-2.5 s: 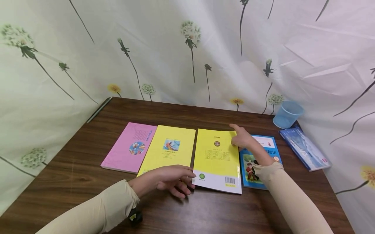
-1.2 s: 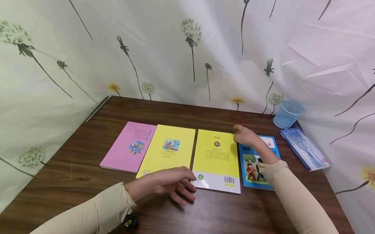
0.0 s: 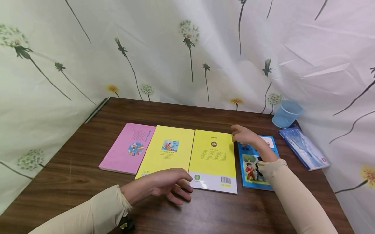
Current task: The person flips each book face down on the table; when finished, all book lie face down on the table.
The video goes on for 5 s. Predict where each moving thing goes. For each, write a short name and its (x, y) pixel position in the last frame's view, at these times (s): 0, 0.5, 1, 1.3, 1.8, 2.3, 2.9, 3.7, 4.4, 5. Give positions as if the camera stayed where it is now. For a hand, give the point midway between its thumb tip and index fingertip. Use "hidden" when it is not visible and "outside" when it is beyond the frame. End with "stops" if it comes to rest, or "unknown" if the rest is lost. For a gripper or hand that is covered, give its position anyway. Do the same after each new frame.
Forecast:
blue illustrated book: (260, 162) (260, 162) (260, 162) (260, 162) (260, 162) (260, 162) (263, 159) (264, 160) (264, 162) (268, 161)
left hand: (185, 179) (184, 180) (204, 172) (223, 168) (241, 172) (240, 171) (239, 169) (244, 172) (247, 170) (250, 166)
right hand: (224, 133) (223, 133) (234, 130) (257, 135) (258, 139) (259, 138) (259, 138) (244, 131) (224, 132) (234, 127)

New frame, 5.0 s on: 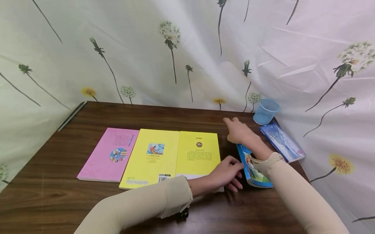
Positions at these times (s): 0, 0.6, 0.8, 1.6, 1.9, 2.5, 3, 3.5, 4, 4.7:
blue illustrated book: (251, 158) (250, 149) (251, 148) (249, 144) (251, 145) (247, 155) (245, 158) (245, 158) (244, 159) (241, 160)
left hand: (235, 164) (226, 159) (225, 159) (225, 161) (226, 165) (225, 173) (224, 175) (222, 172) (226, 181) (225, 182)
right hand: (218, 126) (237, 116) (239, 115) (248, 109) (251, 111) (246, 129) (245, 135) (246, 138) (245, 138) (241, 138)

